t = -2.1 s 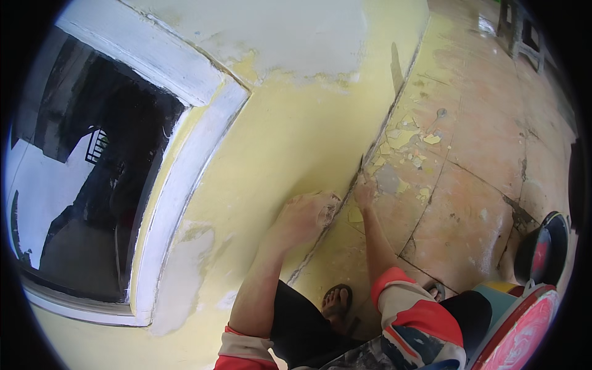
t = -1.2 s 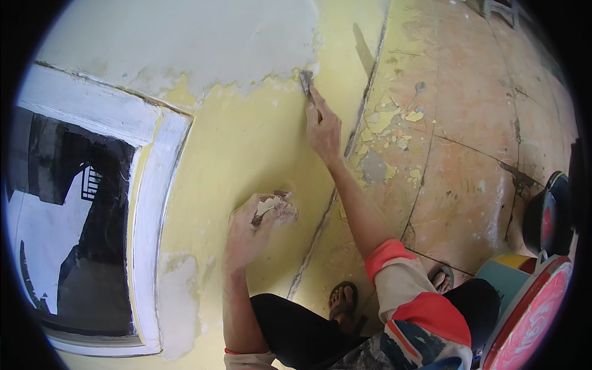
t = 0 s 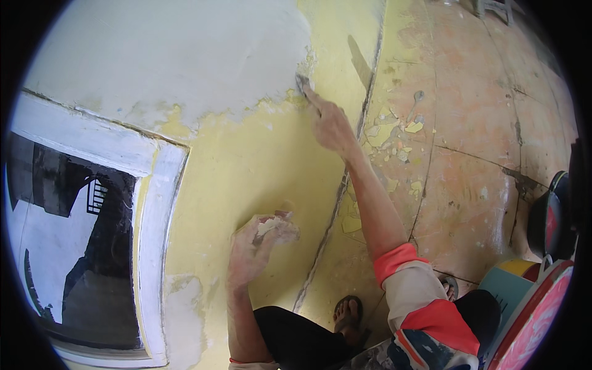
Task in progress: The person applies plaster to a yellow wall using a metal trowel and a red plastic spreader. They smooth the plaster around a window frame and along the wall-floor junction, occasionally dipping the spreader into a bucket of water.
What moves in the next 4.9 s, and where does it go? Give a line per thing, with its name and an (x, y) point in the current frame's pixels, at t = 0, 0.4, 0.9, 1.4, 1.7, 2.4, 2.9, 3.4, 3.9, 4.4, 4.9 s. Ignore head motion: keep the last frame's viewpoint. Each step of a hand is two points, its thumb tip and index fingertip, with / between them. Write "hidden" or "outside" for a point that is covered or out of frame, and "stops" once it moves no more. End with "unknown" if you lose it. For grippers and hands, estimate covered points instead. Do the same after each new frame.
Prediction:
orange-handled metal putty knife: (311, 98) (320, 129) (330, 159) (381, 177) (396, 182) (384, 175) (367, 190) (385, 182) (385, 179) (384, 176) (298, 149)
wide plaster-crusted reddish scraper: (278, 228) (281, 223) (275, 229) (305, 203) (324, 212) (332, 212) (322, 219) (318, 224) (331, 229) (321, 217) (263, 230)
flat grey plastic spreader: (373, 184) (373, 184) (373, 184) (373, 184) (378, 184) (358, 177) (343, 188) (337, 197) (349, 203) (376, 203) (376, 203)
left hand: (276, 230)/(276, 221) (278, 223)/(277, 215) (271, 229)/(272, 219) (301, 203)/(300, 189) (319, 211)/(318, 194) (328, 187)/(331, 183) (327, 187)/(329, 192) (327, 195)/(328, 199) (334, 202)/(330, 198) (315, 190)/(317, 183) (233, 209)/(231, 199)
right hand: (314, 107)/(306, 85) (330, 137)/(313, 115) (333, 156)/(323, 139) (380, 179)/(380, 166) (390, 183)/(398, 179) (366, 175)/(368, 180) (363, 188)/(361, 175) (389, 177)/(386, 168) (399, 181)/(401, 165) (379, 180)/(384, 164) (289, 157)/(296, 135)

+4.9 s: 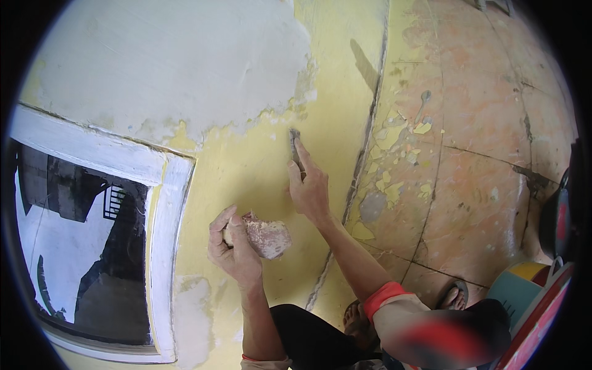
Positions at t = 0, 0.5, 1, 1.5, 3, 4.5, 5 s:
orange-handled metal putty knife: (299, 157) (288, 126) (304, 85) (310, 66) (314, 111) (330, 125) (328, 107)
wide plaster-crusted reddish scraper: (263, 237) (259, 250) (271, 249) (277, 247) (286, 249) (296, 241) (305, 231)
left hand: (234, 217)/(232, 208) (225, 232)/(224, 222) (243, 230)/(243, 221) (252, 226)/(251, 219) (262, 229)/(263, 219) (276, 222)/(278, 215) (286, 212)/(287, 201)
right hand: (290, 166)/(297, 143) (285, 123)/(293, 107) (302, 82)/(309, 70) (307, 62)/(315, 49) (316, 126)/(310, 102) (339, 133)/(328, 119) (331, 115)/(322, 98)

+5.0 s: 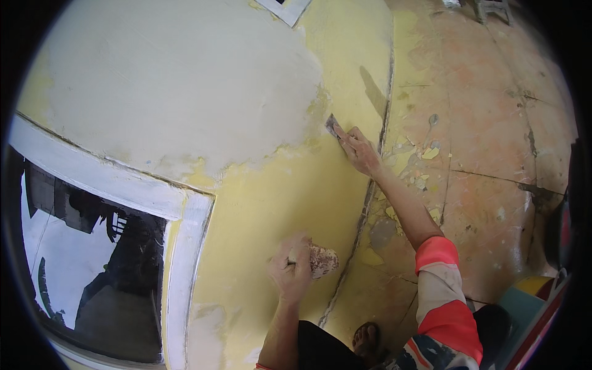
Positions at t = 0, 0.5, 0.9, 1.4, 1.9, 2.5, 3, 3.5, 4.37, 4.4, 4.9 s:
orange-handled metal putty knife: (339, 136) (332, 117) (319, 59) (309, 60) (335, 122) (285, 32) (357, 124) (310, 39) (342, 139) (342, 143) outside
wide plaster-crusted reddish scraper: (319, 261) (316, 252) (315, 254) (313, 251) (313, 252) (316, 253) (317, 249) (309, 266) (318, 264) stops
left hand: (301, 243)/(302, 232) (302, 230)/(302, 221) (299, 236)/(300, 225) (298, 237)/(298, 224) (295, 240)/(297, 228) (298, 234)/(299, 228) (297, 229)/(296, 223) (294, 244)/(295, 236) (301, 247)/(302, 238) stops
right hand: (343, 144)/(334, 128) (334, 123)/(325, 107) (321, 69)/(313, 53) (312, 69)/(303, 51) (338, 131)/(330, 113) (290, 39)/(275, 28) (357, 126)/(349, 111) (309, 46)/(296, 35) (344, 136)/(333, 122) (347, 145)/(335, 131) (264, 7)/outside

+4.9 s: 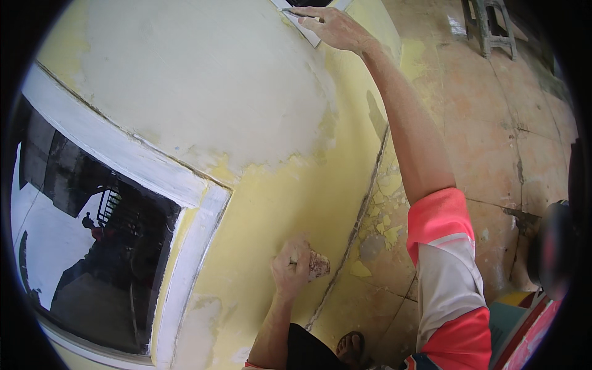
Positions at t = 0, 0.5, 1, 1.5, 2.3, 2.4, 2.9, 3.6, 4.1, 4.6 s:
orange-handled metal putty knife: (305, 16) (312, 73) (353, 168) (357, 178) (341, 193) (352, 162) (417, 113) (374, 154) (353, 206) (355, 234)
wide plaster-crusted reddish scraper: (316, 265) (311, 268) (320, 271) (307, 282) (313, 260) (343, 266) (396, 288) (387, 293) stops
flat grey plastic spreader: (371, 247) (371, 247) (371, 247) (371, 247) (371, 247) (371, 247) (371, 247) (373, 247) (324, 231) (308, 250)
left hand: (303, 246)/(304, 236) (301, 248)/(304, 238) (310, 247)/(311, 236) (311, 249)/(314, 233) (314, 242)/(315, 227) (345, 250)/(346, 234) (392, 277)/(391, 266) (372, 243)/(367, 238) (317, 215)/(322, 207) (307, 238)/(315, 227)
right hand: (301, 24)/(292, 13) (314, 79)/(301, 67) (349, 171)/(341, 158) (361, 164)/(346, 162) (345, 176)/(327, 167) (354, 142)/(338, 139) (412, 94)/(406, 102) (368, 140)/(357, 139) (355, 213)/(338, 191) (362, 241)/(340, 228)

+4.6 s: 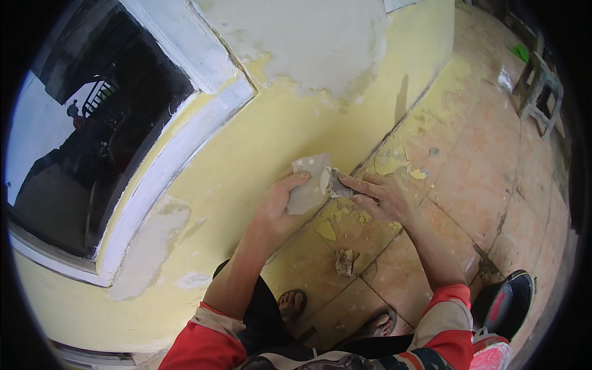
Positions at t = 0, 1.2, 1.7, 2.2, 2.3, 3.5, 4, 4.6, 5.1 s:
orange-handled metal putty knife: (351, 190) (363, 194) (357, 182) (384, 161) (387, 119) (391, 26) (388, 97) (391, 73) outside
flat grey plastic spreader: (309, 184) (330, 191) (319, 184) (319, 187) (327, 186) (334, 168) (331, 174) (332, 174) (328, 176)
left hand: (302, 174)/(311, 167) (315, 183)/(318, 174) (305, 181)/(309, 172) (302, 180)/(305, 171) (305, 182)/(309, 171) (301, 185)/(303, 173) stops
right hand: (353, 200)/(339, 177) (362, 206)/(355, 184) (353, 199)/(349, 171) (381, 166)/(380, 148) (385, 122)/(383, 108) (388, 30)/(386, 18) (390, 93)/(388, 82) (389, 76)/(387, 66) outside

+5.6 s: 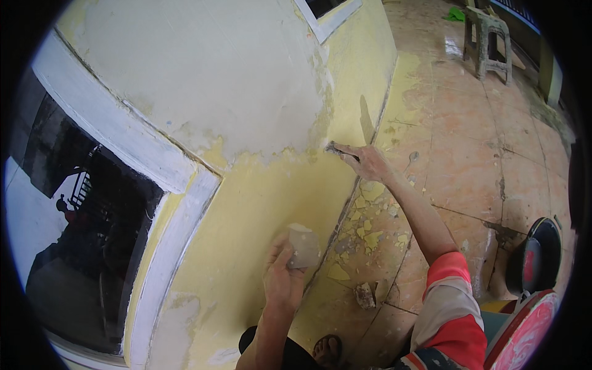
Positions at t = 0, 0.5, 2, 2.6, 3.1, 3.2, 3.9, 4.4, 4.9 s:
orange-handled metal putty knife: (343, 153) (305, 48) (295, 30) (325, 65) (342, 167) (353, 178) (331, 215) (339, 239) (356, 232)
left hand: (290, 247)/(289, 233) (287, 247)/(287, 233) (284, 247)/(285, 234) (286, 247)/(286, 233) (280, 249)/(279, 234) (280, 247)/(279, 233) (291, 237)/(292, 223) (294, 238)/(294, 221) (296, 238)/(294, 218)
right hand: (341, 151)/(335, 138) (301, 53)/(300, 42) (291, 36)/(293, 21) (321, 71)/(320, 53) (341, 169)/(336, 155) (353, 167)/(340, 158) (340, 225)/(323, 205) (351, 247)/(331, 234) (373, 236)/(351, 228)

